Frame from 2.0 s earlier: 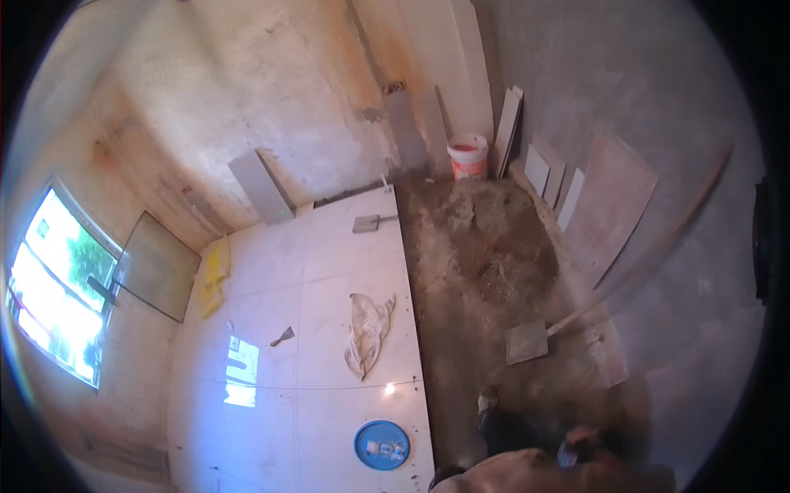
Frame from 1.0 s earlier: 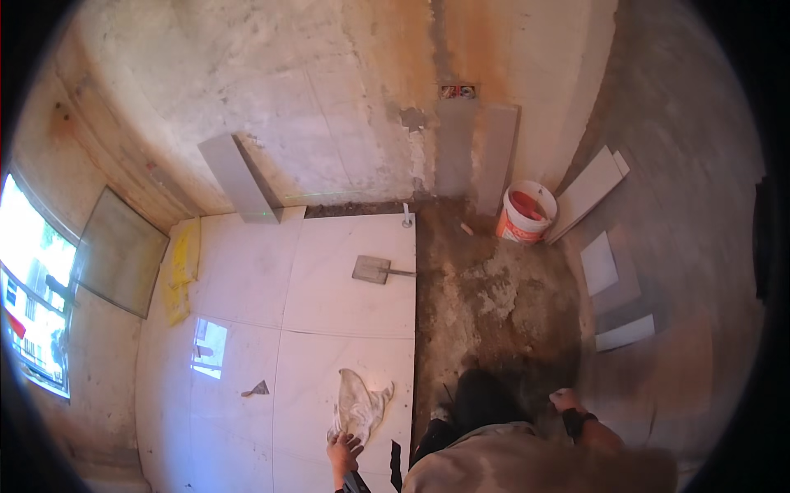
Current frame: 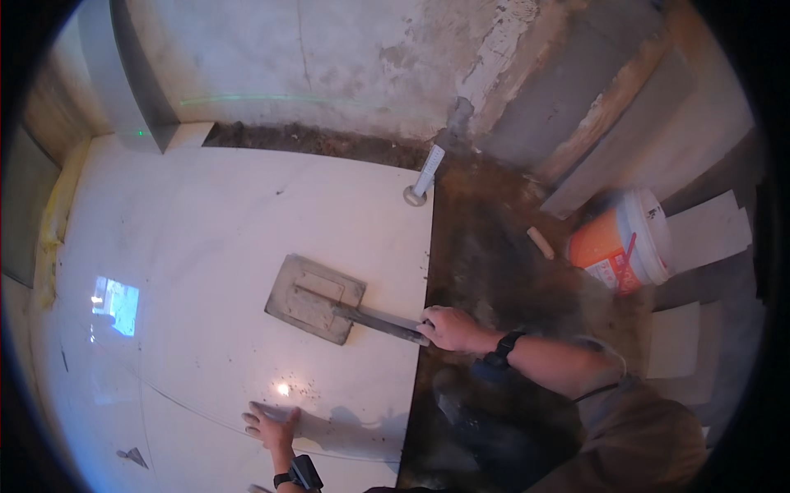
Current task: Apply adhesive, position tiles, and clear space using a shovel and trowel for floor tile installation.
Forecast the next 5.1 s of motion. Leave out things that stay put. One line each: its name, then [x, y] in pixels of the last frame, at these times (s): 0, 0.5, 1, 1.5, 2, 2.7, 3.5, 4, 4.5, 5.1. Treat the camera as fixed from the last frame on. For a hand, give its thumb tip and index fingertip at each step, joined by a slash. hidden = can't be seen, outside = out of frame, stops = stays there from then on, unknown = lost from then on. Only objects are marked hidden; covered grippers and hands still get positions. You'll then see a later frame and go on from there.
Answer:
flat rectangular tile beater with handle: [323, 303] [316, 302] [317, 223] [323, 240] [303, 193] [243, 208] [255, 196] [248, 190] [210, 198] [223, 218]
right hand: [421, 326]/[425, 321] [370, 329]/[384, 342] [360, 272]/[363, 295] [360, 277]/[370, 300] [351, 241]/[352, 265] [278, 237]/[289, 254] [305, 228]/[318, 244] [320, 218]/[327, 240] [273, 221]/[284, 224] [243, 224]/[262, 213]

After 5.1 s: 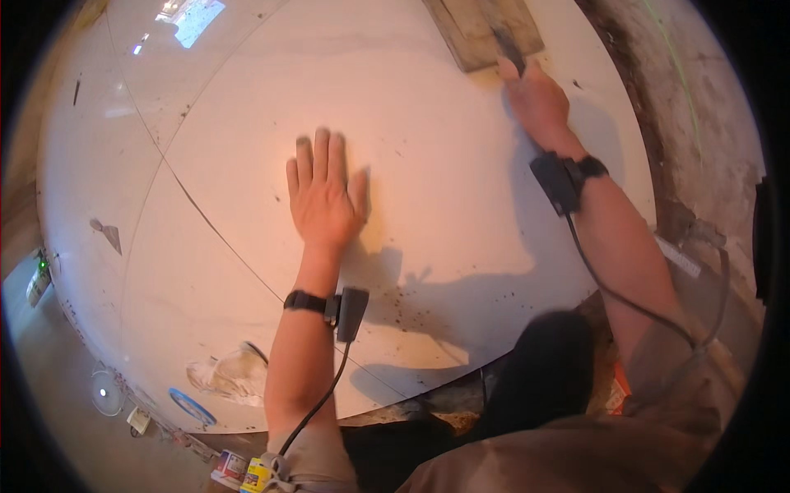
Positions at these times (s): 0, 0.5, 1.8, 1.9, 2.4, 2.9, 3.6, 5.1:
flat rectangular tile beater with handle: [490, 27] [506, 51] [491, 21] stops
dirty white rag: [232, 376] [232, 376] [232, 376] [232, 376] [232, 376] [232, 376] [198, 349] [298, 377]
left hand: [364, 171]/[335, 136] [485, 391]/[492, 366] [502, 372]/[508, 351] [468, 330]/[460, 306] [289, 242]/[251, 247] [294, 237]/[251, 241] [187, 295]/[174, 287] [330, 407]/[331, 402]
right hand: [499, 57]/[523, 66] [522, 107]/[529, 99] [612, 267]/[628, 259] [607, 272]/[627, 259] [426, 212]/[428, 171] [430, 184]/[424, 147] [431, 189]/[432, 152] [419, 177]/[421, 145]

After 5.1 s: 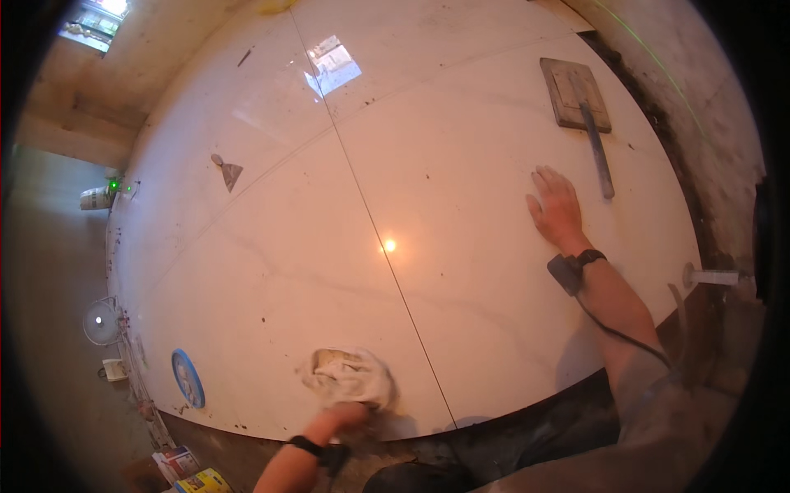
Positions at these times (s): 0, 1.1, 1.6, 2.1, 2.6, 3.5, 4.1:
dirty white rag: [347, 380] [265, 337] stops
round blue plastic lid holding spacers: [188, 378] [188, 378] [188, 378] [188, 378] [188, 378] [188, 370] [215, 316]
left hand: [361, 425]/[364, 422] [400, 183]/[364, 168] [402, 189]/[366, 174] [407, 183]/[373, 171] [397, 176]/[365, 162] [225, 379]/[206, 383] [256, 309]/[253, 310]
right hand: [535, 196]/[539, 172] [518, 201]/[529, 174] [520, 206]/[528, 176] [529, 202]/[534, 174] [421, 169]/[422, 147] [260, 269]/[253, 243] [256, 268]/[254, 251]

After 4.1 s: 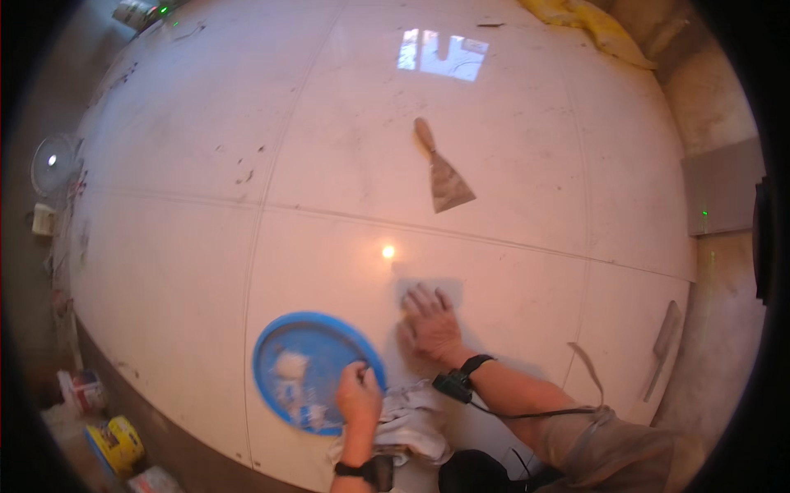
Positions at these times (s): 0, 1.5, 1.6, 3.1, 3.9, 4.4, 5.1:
round blue plastic lid holding spacers: [316, 371] [335, 367] stops
left hand: [378, 375]/[363, 368] [357, 396]/[353, 393] [357, 396]/[354, 393] [574, 263]/[568, 262] [569, 266]/[563, 268] [576, 262]/[571, 266] [576, 264]/[569, 266]
right hand: [403, 326]/[407, 298] [416, 323]/[421, 296] [417, 326]/[419, 299] [611, 324]/[625, 312] stops

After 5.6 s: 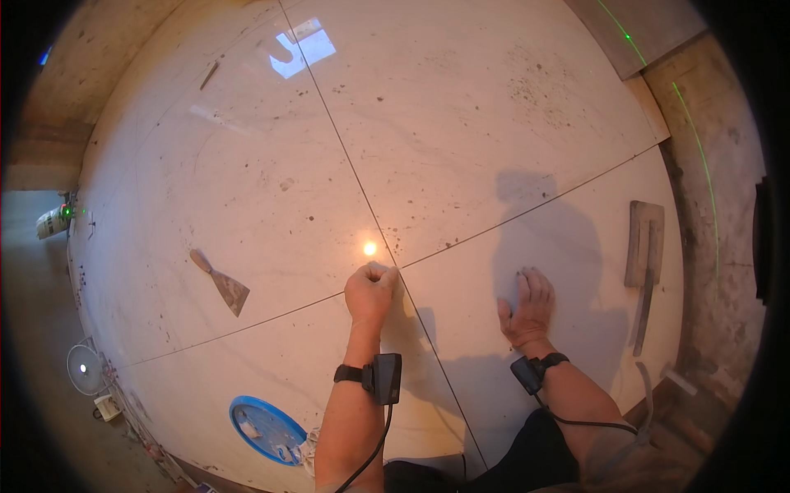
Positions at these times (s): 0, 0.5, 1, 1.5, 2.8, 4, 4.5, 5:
flat rectangular tile beater with handle: [646, 253] [646, 253] [646, 253] [646, 253] [704, 216] [698, 186] [685, 196] [686, 191]
left hand: [392, 273]/[386, 281] [393, 273]/[388, 282] [394, 273]/[391, 281] [434, 301]/[407, 271] [451, 267]/[413, 253] [429, 280]/[398, 263] [429, 281]/[398, 265] unknown
right hand: [507, 300]/[522, 275] [506, 300]/[522, 275] [506, 301]/[523, 276] [497, 304]/[516, 278] [680, 259]/[683, 262] [681, 232]/[685, 230] [670, 233]/[668, 240] [673, 228]/[669, 240]

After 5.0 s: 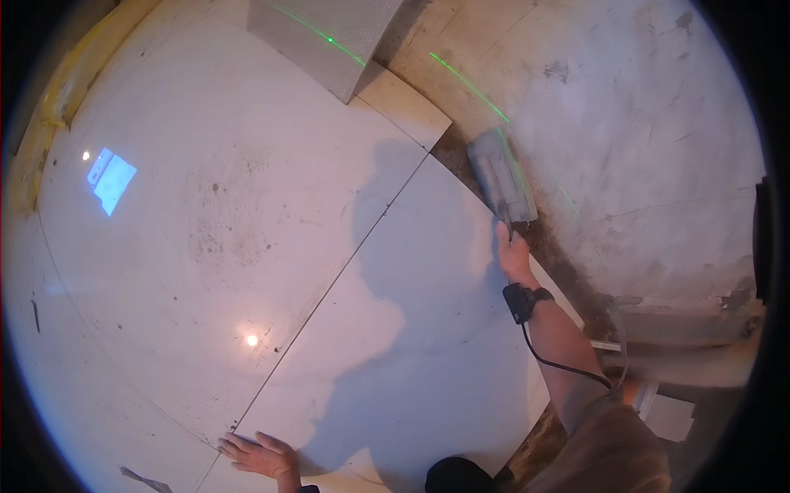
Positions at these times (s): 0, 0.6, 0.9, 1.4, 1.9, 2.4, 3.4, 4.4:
flat rectangular tile beater with handle: [502, 180] [503, 182] [506, 180] [522, 154] [462, 360] [437, 375] [450, 362] [446, 340]
right hand: [501, 227]/[505, 235] [503, 226]/[503, 237] [506, 223]/[506, 235] [538, 217]/[539, 201] [487, 364]/[471, 386] [463, 379]/[453, 398] [455, 375]/[445, 394] [500, 357]/[505, 351]

